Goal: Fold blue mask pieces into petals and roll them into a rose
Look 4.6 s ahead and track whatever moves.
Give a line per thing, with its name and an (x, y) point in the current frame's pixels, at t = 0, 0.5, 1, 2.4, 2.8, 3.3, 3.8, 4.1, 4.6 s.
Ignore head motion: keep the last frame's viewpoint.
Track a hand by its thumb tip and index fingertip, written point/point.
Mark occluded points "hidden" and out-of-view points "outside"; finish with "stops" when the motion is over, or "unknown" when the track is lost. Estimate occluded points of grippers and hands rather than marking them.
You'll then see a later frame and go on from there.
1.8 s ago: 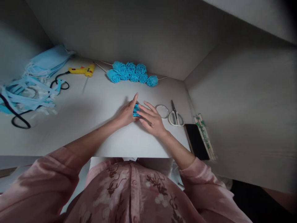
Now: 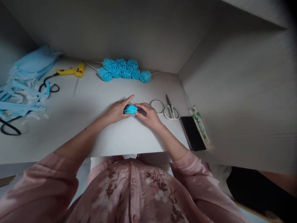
bunch of folded blue mask pieces: (131, 110) (131, 109) (131, 108) (134, 110) (141, 106) (145, 106) (147, 107) (153, 101) (147, 101)
left hand: (131, 114)/(134, 96) (131, 115)/(133, 102) (129, 114)/(133, 99) (134, 110)/(131, 93) (132, 102)/(130, 93) (145, 93)/(149, 90) (148, 91)/(152, 90) (148, 84)/(149, 88) (152, 106)/(146, 100)

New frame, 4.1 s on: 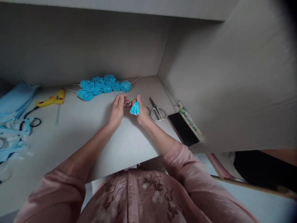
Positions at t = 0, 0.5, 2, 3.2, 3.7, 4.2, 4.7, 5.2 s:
bunch of folded blue mask pieces: (135, 109) (129, 111) (118, 124) (123, 123) (121, 127) (128, 117) (140, 113) hidden
left hand: (125, 95)/(128, 98) (135, 115)/(129, 110) (115, 113)/(123, 112) (114, 107)/(124, 109) (113, 111)/(126, 117) unknown
right hand: (140, 94)/(132, 106) (133, 98)/(130, 108) (116, 112)/(117, 123) (118, 106)/(118, 119) (116, 113)/(117, 123) (123, 103)/(125, 116) (140, 94)/(138, 111) (111, 127)/(115, 123)

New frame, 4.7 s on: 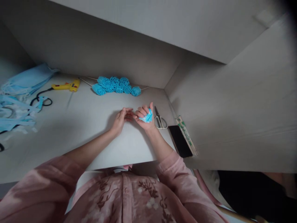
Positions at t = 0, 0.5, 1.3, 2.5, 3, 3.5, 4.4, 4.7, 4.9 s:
bunch of folded blue mask pieces: (147, 116) hidden hidden (131, 119) (130, 120) (130, 120) (130, 118) (131, 118) (133, 117)
left hand: (125, 107)/(132, 111) (125, 106)/(129, 106) (123, 108)/(124, 110) (132, 121)/(129, 107) (132, 122)/(130, 108) (116, 106)/(116, 101) (131, 122)/(128, 121) (130, 121)/(127, 125) (126, 114)/(127, 118)
right hand: (151, 100)/(145, 114) (116, 123)/(120, 121) (118, 118)/(123, 119) (127, 109)/(127, 118) (128, 109)/(128, 119) (119, 119)/(123, 117) (131, 106)/(127, 111) (130, 107)/(128, 116) (133, 105)/(131, 114)

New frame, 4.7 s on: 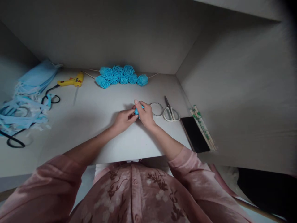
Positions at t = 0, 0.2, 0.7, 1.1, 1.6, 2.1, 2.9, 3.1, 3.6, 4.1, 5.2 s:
bunch of folded blue mask pieces: (137, 111) (140, 110) (135, 118) (138, 112) (138, 111) (136, 110) (131, 104) (131, 103) (133, 108) (131, 104) (137, 103)
left hand: (137, 115)/(135, 119) (132, 107)/(134, 112) (133, 110)/(137, 103) (127, 104)/(130, 98) (137, 112)/(137, 108) (136, 113)/(135, 107) (132, 107)/(130, 98) (132, 107)/(131, 99) (133, 110)/(133, 108) (131, 107)/(130, 104) (126, 103)/(125, 103)
right hand: (136, 100)/(134, 109) (139, 97)/(137, 108) (131, 102)/(134, 116) (139, 96)/(136, 109) (140, 96)/(136, 107) (142, 96)/(133, 104) (133, 104)/(133, 96) (133, 104)/(133, 95) (134, 103)/(134, 105) (131, 104)/(131, 99) (138, 99)/(137, 101)

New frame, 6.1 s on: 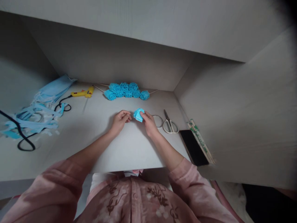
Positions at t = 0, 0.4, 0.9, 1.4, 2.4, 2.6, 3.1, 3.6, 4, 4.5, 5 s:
left hand: (130, 115)/(130, 115) (131, 115)/(130, 115) (132, 116)/(130, 116) (133, 109)/(132, 107) (135, 118)/(136, 108) (135, 118)/(136, 108) (135, 118)/(136, 109) (136, 118)/(136, 110) (136, 117)/(136, 110) (135, 116)/(134, 107) (136, 117)/(135, 107)

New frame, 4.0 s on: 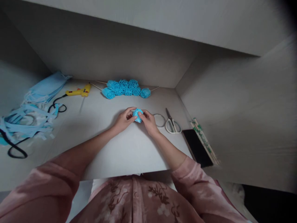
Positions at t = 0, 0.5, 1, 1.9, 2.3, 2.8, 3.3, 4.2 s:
bunch of folded blue mask pieces: (138, 115) (137, 116) (136, 117) (136, 121) (135, 116) stops
left hand: (137, 117)/(137, 110) (136, 117)/(135, 106) (136, 118)/(135, 106) (137, 120)/(137, 111) (135, 117)/(133, 107) stops

